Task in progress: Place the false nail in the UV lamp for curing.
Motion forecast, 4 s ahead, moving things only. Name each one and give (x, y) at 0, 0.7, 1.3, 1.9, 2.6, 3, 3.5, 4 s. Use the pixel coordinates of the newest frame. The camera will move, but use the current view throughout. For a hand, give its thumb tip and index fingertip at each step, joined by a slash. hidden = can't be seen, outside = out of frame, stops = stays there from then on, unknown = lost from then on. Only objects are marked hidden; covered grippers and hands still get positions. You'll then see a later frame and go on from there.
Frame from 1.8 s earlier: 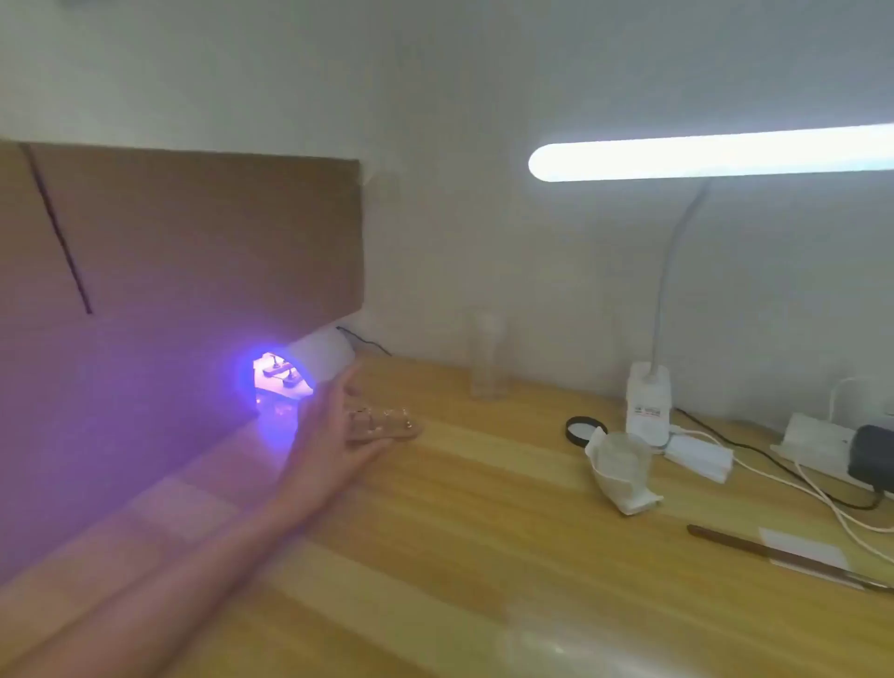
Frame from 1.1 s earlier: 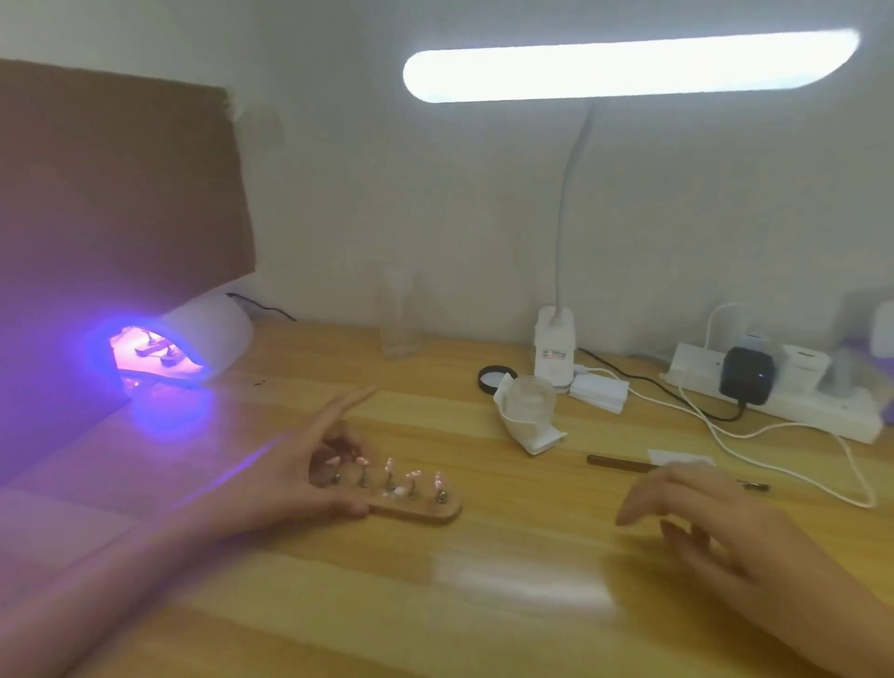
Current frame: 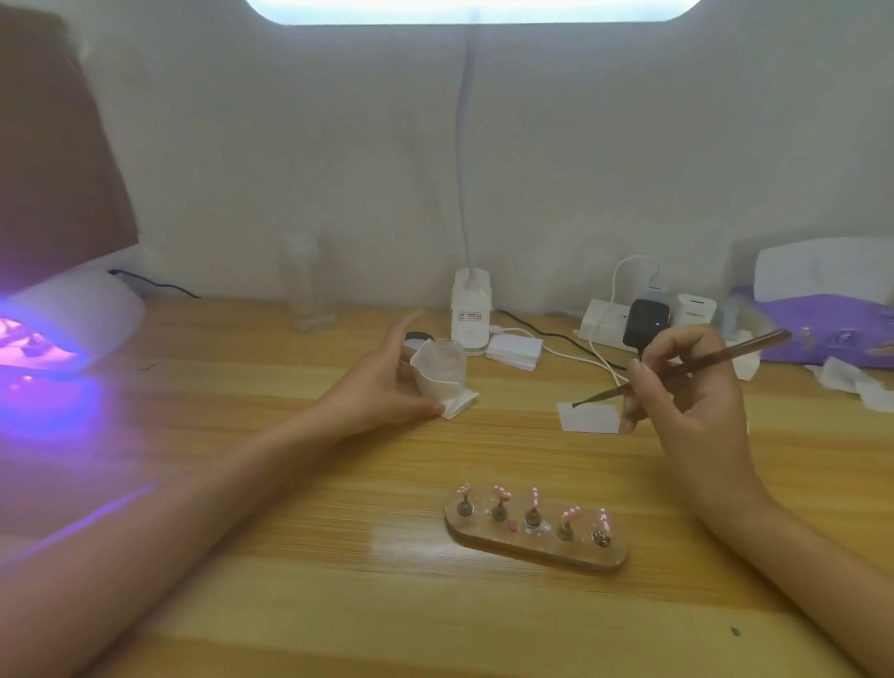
brown nail art brush: (684, 368) (676, 373) (677, 375) (650, 387) (644, 387) (643, 378) (678, 348) (567, 355)
small frosted jar: (440, 370) (501, 384) (500, 395) stops
folded white tissue: (450, 398) (505, 409) (501, 416) (501, 416) (501, 416) (501, 416) (501, 416) (487, 416)
left hand: (444, 408)/(424, 306) (466, 407)/(536, 356) (425, 386)/(466, 350) (474, 542)/(482, 490) (464, 505)/(457, 505) (464, 505)/(457, 504) (439, 434)/(458, 421) (458, 439)/(478, 426)
right hand: (627, 362)/(650, 358) (635, 364)/(645, 354) (637, 361)/(643, 355) (640, 354)/(627, 390) (636, 362)/(650, 389) (651, 345)/(644, 376) (677, 325)/(663, 328) (506, 420)/(540, 364)

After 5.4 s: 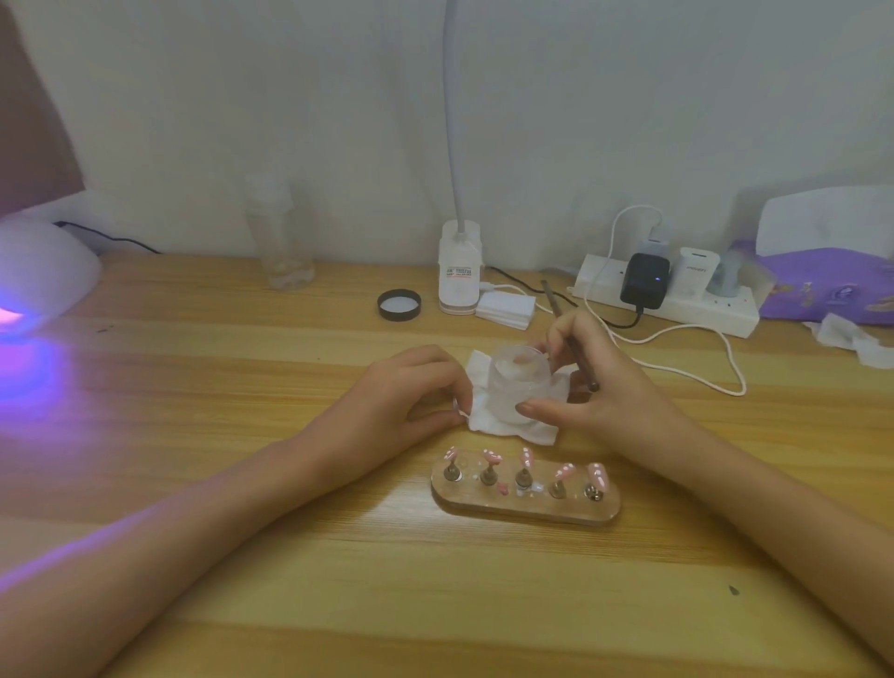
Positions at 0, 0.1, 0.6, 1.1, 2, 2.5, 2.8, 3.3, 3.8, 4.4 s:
brown nail art brush: (571, 340) (575, 343) (701, 354) (689, 336) (657, 328) (673, 326) (554, 253) (487, 224) (650, 266) (651, 314)
clear flip-top pump bottle: (279, 233) (279, 233) (279, 233) (279, 233) (279, 233) (288, 223) (365, 301) (398, 370) (365, 308) (373, 289)
left hand: (459, 416)/(465, 410) (459, 416)/(465, 410) (485, 382)/(496, 330) (463, 374)/(483, 357) (302, 252)/(196, 185) (326, 238)/(257, 191) (397, 340)/(375, 259) (433, 405)/(408, 325) (399, 321)/(352, 262) (393, 373)/(380, 277)
right hand: (512, 409)/(546, 356) (515, 409)/(549, 359) (663, 342)/(645, 366) (643, 328)/(635, 322) (641, 322)/(618, 308) (660, 300)/(616, 301) (495, 275)/(468, 205) (443, 213)/(439, 268) (667, 213)/(603, 229) (657, 297)/(646, 302)

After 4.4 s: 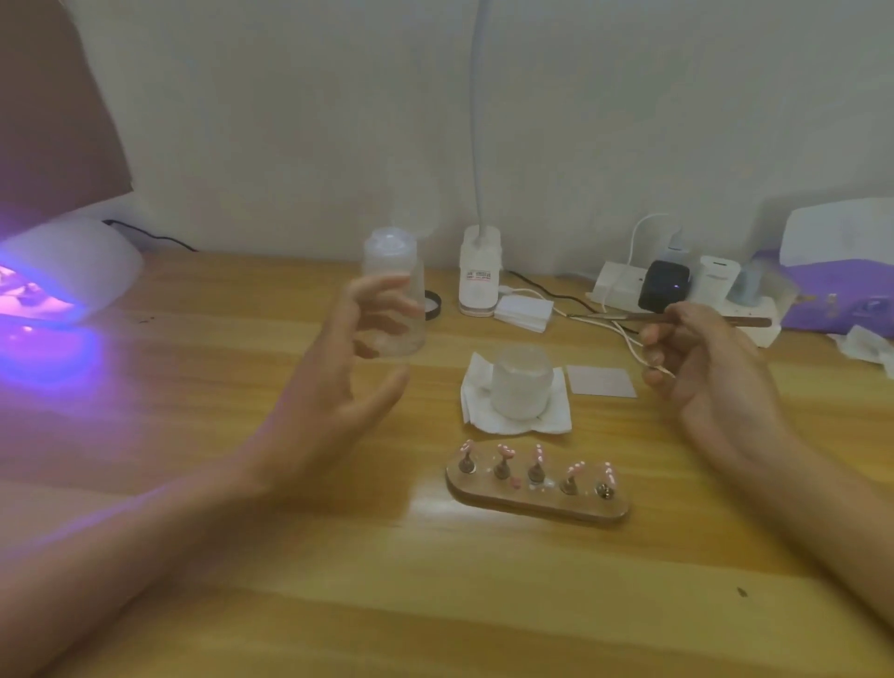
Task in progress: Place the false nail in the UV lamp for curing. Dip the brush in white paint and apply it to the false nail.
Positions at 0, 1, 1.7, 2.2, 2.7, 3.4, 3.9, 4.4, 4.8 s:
brown nail art brush: (668, 319) (589, 335) (628, 332) (644, 336) (627, 329) (599, 336) (605, 335) (595, 338) (597, 339)
pink dotted false nail on metal peg: (467, 457) (457, 458) (463, 376) (489, 343) (494, 353) stops
left hand: (413, 367)/(404, 275) (467, 474)/(468, 415) (483, 376)/(460, 337) (491, 352)/(477, 311) (491, 360)/(483, 311) (493, 368)/(487, 314) (492, 367)/(488, 315) stops
right hand: (674, 301)/(663, 306) (570, 327)/(575, 342) (632, 314)/(638, 326) (652, 326)/(657, 330) (640, 314)/(649, 331) (617, 322)/(616, 336) (616, 317)/(621, 336) (612, 321)/(616, 338) (603, 319)/(618, 337)

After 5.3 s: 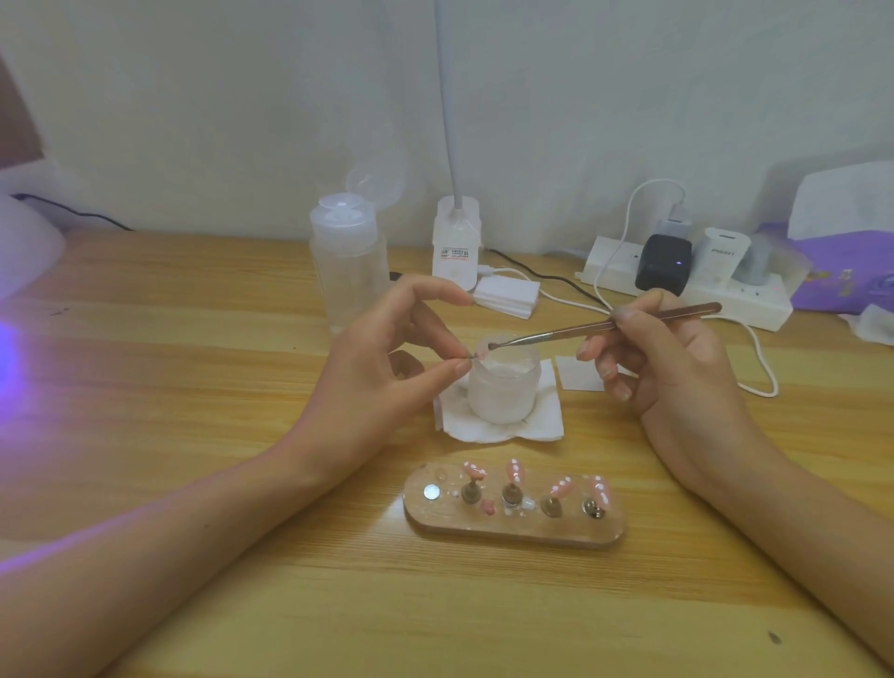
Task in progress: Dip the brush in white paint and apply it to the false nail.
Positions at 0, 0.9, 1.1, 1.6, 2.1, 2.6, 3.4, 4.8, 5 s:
brown nail art brush: (605, 326) (606, 329) (598, 326) (617, 319) (621, 316) (613, 325) (607, 334) (612, 331) (602, 326)
pink dotted false nail on metal peg: (476, 355) (475, 355) (473, 353) (460, 351) (470, 336) (480, 357) stops
left hand: (473, 361)/(471, 300) (472, 371)/(452, 350) (476, 371)/(453, 351) (466, 368)/(459, 360) (465, 338)/(468, 348) (479, 355)/(470, 376) (481, 354)/(468, 378) (486, 368)/(459, 384) (490, 370)/(462, 383)
right hand: (613, 304)/(625, 322) (614, 308)/(624, 326) (609, 302)/(621, 323) (631, 298)/(642, 318) (635, 294)/(649, 314) (624, 304)/(633, 327) (612, 311)/(624, 332) (620, 309)/(629, 330) (615, 302)/(624, 326)

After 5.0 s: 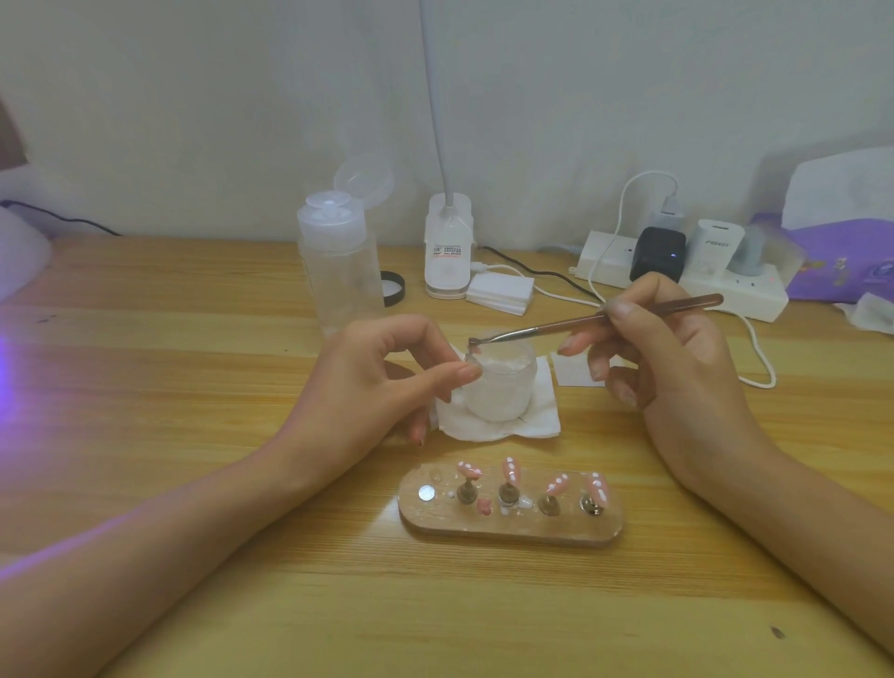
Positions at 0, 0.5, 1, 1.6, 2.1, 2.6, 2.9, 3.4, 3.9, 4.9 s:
brown nail art brush: (596, 320) (602, 326) (602, 318) (602, 317) (595, 321) (605, 319) (599, 322) (616, 313) (620, 314) (623, 312)
pink dotted false nail on metal peg: (472, 350) (471, 357) (469, 353) (469, 351) (468, 348) (467, 345) (468, 348) (442, 302) (423, 472) (423, 487)
pink dotted false nail on metal peg: (468, 484) (468, 484) (468, 484) (468, 484) (468, 484) (468, 484) (468, 484) (468, 484) (468, 484) (477, 506)
left hand: (483, 368)/(455, 382) (471, 367)/(450, 377) (471, 365)/(450, 372) (472, 363)/(447, 383) (471, 361)/(445, 378) (475, 358)/(442, 375) (476, 356)/(446, 376) (455, 322)/(440, 316) (432, 496)/(428, 488) (487, 495)/(477, 503)
right hand: (609, 295)/(618, 320) (611, 303)/(625, 321) (613, 292)/(625, 318) (612, 295)/(627, 318) (602, 294)/(614, 320) (615, 296)/(626, 318) (603, 299)/(615, 320) (634, 292)/(641, 311) (633, 287)/(649, 312) (637, 288)/(660, 311)

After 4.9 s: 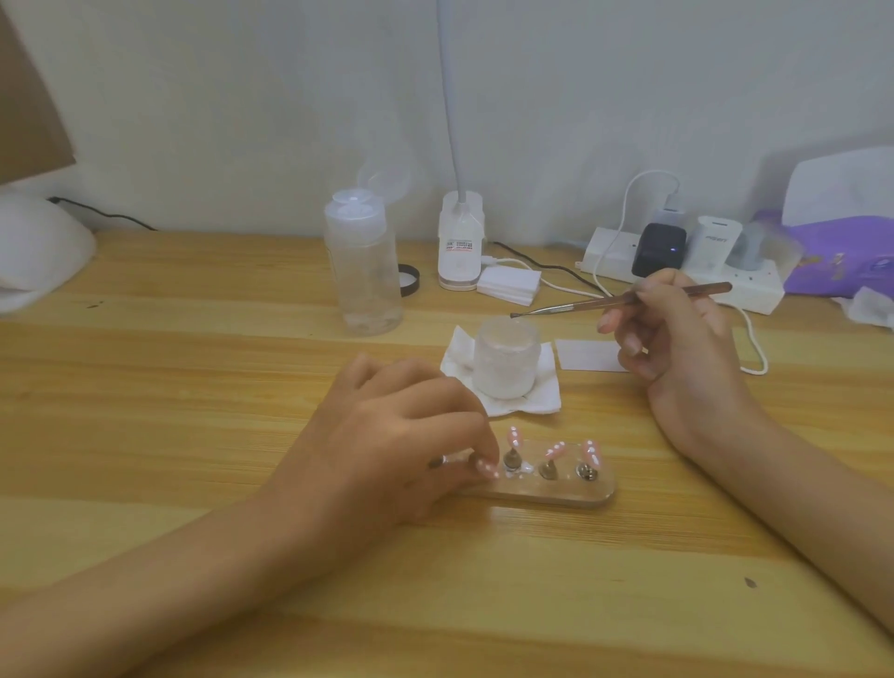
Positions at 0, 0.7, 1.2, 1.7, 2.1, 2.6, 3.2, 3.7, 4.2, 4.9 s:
brown nail art brush: (620, 301) (616, 306) (633, 294) (594, 288) (582, 307) (626, 307) (602, 305) (596, 307) (606, 312) (604, 309)
pink dotted false nail on metal peg: (483, 467) (467, 310) (460, 311) (458, 296) (465, 302) (468, 317) (482, 333) stops
left hand: (492, 456)/(483, 466) (476, 318)/(471, 314) (467, 319)/(467, 308) (460, 312)/(462, 311) (462, 315)/(463, 314) (470, 328)/(462, 325) (472, 343)/(462, 344) stops
right hand: (634, 279)/(653, 299) (631, 282)/(640, 302) (647, 269)/(652, 292) (585, 273)/(591, 295) (566, 293)/(573, 315) (642, 288)/(644, 302) (623, 285)/(621, 304) (617, 285)/(617, 307) (620, 287)/(630, 307) (617, 283)/(629, 306)

